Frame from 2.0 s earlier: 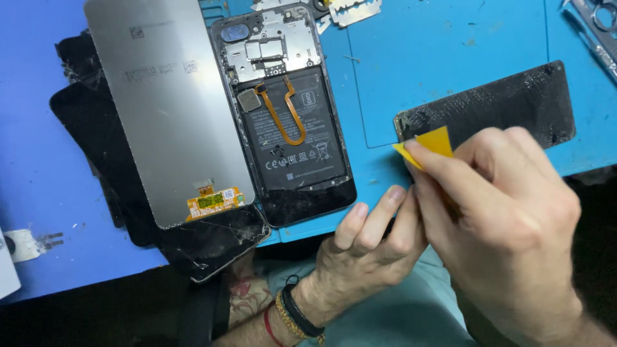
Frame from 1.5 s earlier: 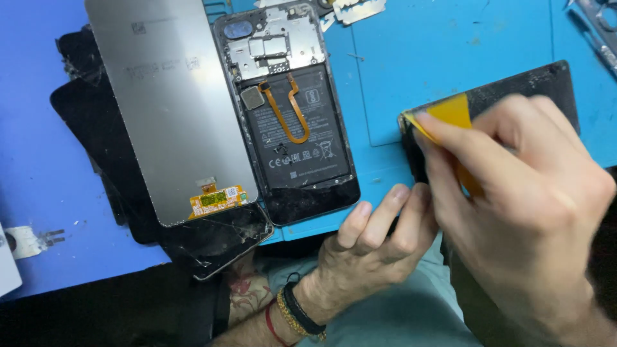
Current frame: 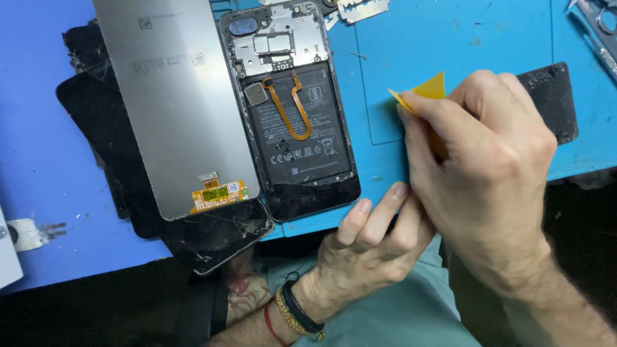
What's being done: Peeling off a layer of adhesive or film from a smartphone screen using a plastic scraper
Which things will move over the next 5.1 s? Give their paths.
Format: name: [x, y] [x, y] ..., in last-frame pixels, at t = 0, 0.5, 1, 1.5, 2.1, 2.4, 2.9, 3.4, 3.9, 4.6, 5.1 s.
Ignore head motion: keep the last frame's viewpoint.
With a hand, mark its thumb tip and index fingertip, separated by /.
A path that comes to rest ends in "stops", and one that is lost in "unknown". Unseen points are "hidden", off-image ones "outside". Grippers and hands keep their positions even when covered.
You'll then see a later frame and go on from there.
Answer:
yellow plastic scraper card: [429, 96] [425, 95] [427, 109] [431, 116] [431, 114] [430, 95] [427, 92] [429, 88] [433, 107] [423, 77] [424, 82]
black phone screen with adhesive residue: [535, 108] [532, 106] [518, 99] [501, 101] [514, 103] [544, 102] [545, 102] [550, 104] [528, 101] [552, 105] [550, 100]
right hand: [407, 90]/[415, 110] [407, 90]/[412, 105] [406, 102]/[411, 119] [411, 114]/[413, 120] [409, 107]/[418, 129] [407, 93]/[413, 111] [405, 89]/[417, 111] [408, 88]/[415, 105] [412, 102]/[419, 120] [401, 75]/[413, 100] [405, 83]/[410, 94]

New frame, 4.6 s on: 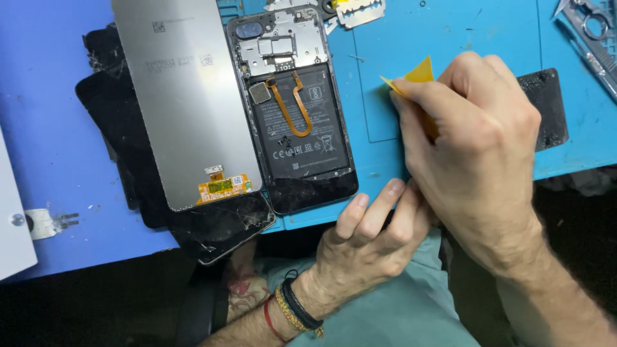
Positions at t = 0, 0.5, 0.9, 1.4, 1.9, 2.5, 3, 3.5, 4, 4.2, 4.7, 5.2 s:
yellow plastic scraper card: [418, 79] [420, 83] [424, 111] [426, 117] [429, 123] [455, 148] [436, 94] [436, 118] [439, 118] [440, 82] [441, 122] [444, 132]
black phone screen with adhesive residue: [540, 106] [538, 101] [508, 104] [489, 108] [482, 114] [485, 121] [528, 106] [483, 113] [488, 116] [481, 124] [484, 117] [486, 117]
left hand: [422, 221]/[429, 194] [420, 219]/[429, 193] [419, 218]/[426, 196] [417, 216]/[428, 193] [417, 216]/[426, 193] [417, 209]/[431, 187] [421, 217]/[427, 195] stops
right hand: [398, 77]/[409, 100] [402, 84]/[407, 95] [413, 109]/[408, 114] [423, 118]/[408, 117] [417, 129]/[410, 125] [436, 147]/[432, 140] [413, 91]/[418, 106] [415, 116]/[418, 129] [416, 115]/[422, 128] [416, 83]/[419, 88] [418, 118]/[424, 134] [425, 128]/[422, 134]

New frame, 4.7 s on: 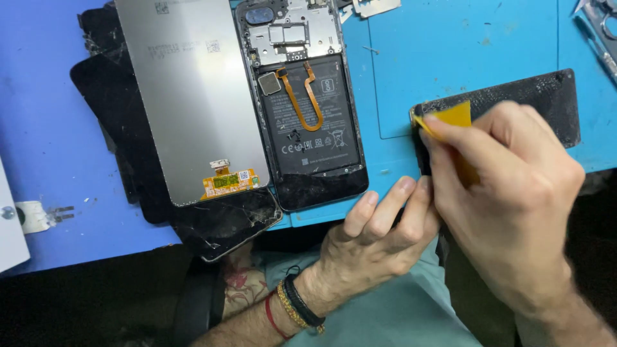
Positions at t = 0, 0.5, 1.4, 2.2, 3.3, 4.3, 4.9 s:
yellow plastic scraper card: [454, 121] [457, 131] [458, 145] [456, 112] [460, 126] [465, 103] [605, 85]
black phone screen with adhesive residue: [498, 118] [500, 117] [499, 122] [501, 122] [503, 125] [500, 131] [492, 131]
left hand: [425, 214]/[433, 195] [428, 215]/[439, 189] [425, 211]/[436, 188] [426, 216]/[437, 191] [427, 212]/[439, 188] [429, 212]/[440, 187] [436, 188]/[453, 184]
right hand: [431, 117]/[436, 133] [437, 127]/[434, 133] [437, 143]/[435, 144] [432, 105]/[440, 124] [439, 122]/[439, 131] [436, 97]/[446, 111] [554, 67]/[579, 62]

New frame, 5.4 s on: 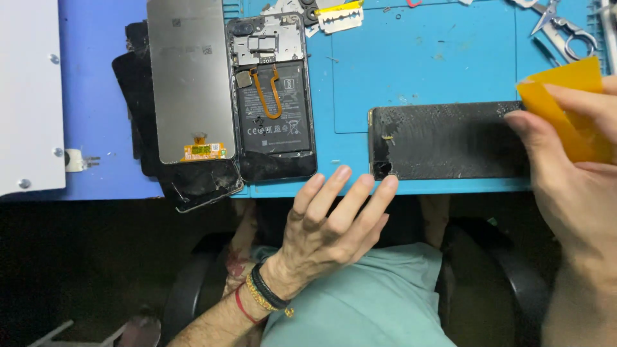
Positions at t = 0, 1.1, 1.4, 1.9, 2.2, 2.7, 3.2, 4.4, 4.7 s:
yellow plastic scraper card: [573, 110] [525, 118] [522, 117] [527, 119] [531, 117] [531, 118] [599, 110] [458, 273] [495, 270]
black phone screen with adhesive residue: [453, 141] [441, 142] [437, 143] [442, 145] [444, 146] [444, 146] [475, 143] [440, 196] [439, 161]
left hand: [386, 216]/[394, 183] [376, 115]/[382, 147] [359, 139]/[349, 147] [382, 111]/[350, 121] [373, 66]/[391, 81] [426, 79]/[424, 57] [443, 184]/[457, 107] [424, 248]/[428, 193] [419, 178]/[454, 109]
right hand: [517, 113]/[550, 91] [476, 120]/[497, 96] [474, 123]/[492, 94] [478, 127]/[499, 93] [476, 127]/[502, 93] [479, 122]/[502, 94] [547, 107]/[588, 85] [434, 294]/[438, 258] [463, 276]/[476, 254]

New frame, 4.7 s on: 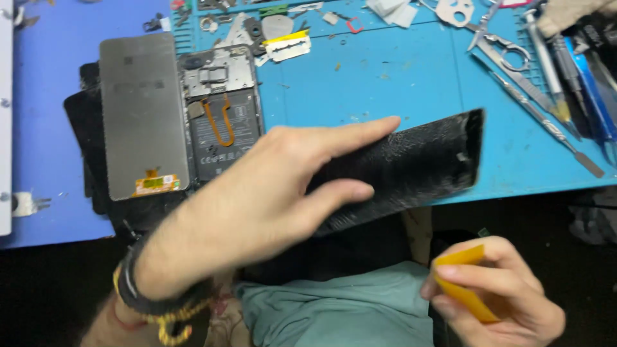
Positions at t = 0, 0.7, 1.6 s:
yellow plastic scraper card: [465, 283] [454, 256] [507, 182]
black phone screen with adhesive residue: [390, 173] [407, 152] [372, 152]
left hand: [368, 192]/[393, 121] [412, 195]/[427, 97] [398, 182]/[403, 179]
right hand: [434, 293]/[444, 268] [442, 281]/[437, 250] [483, 197]/[479, 180]

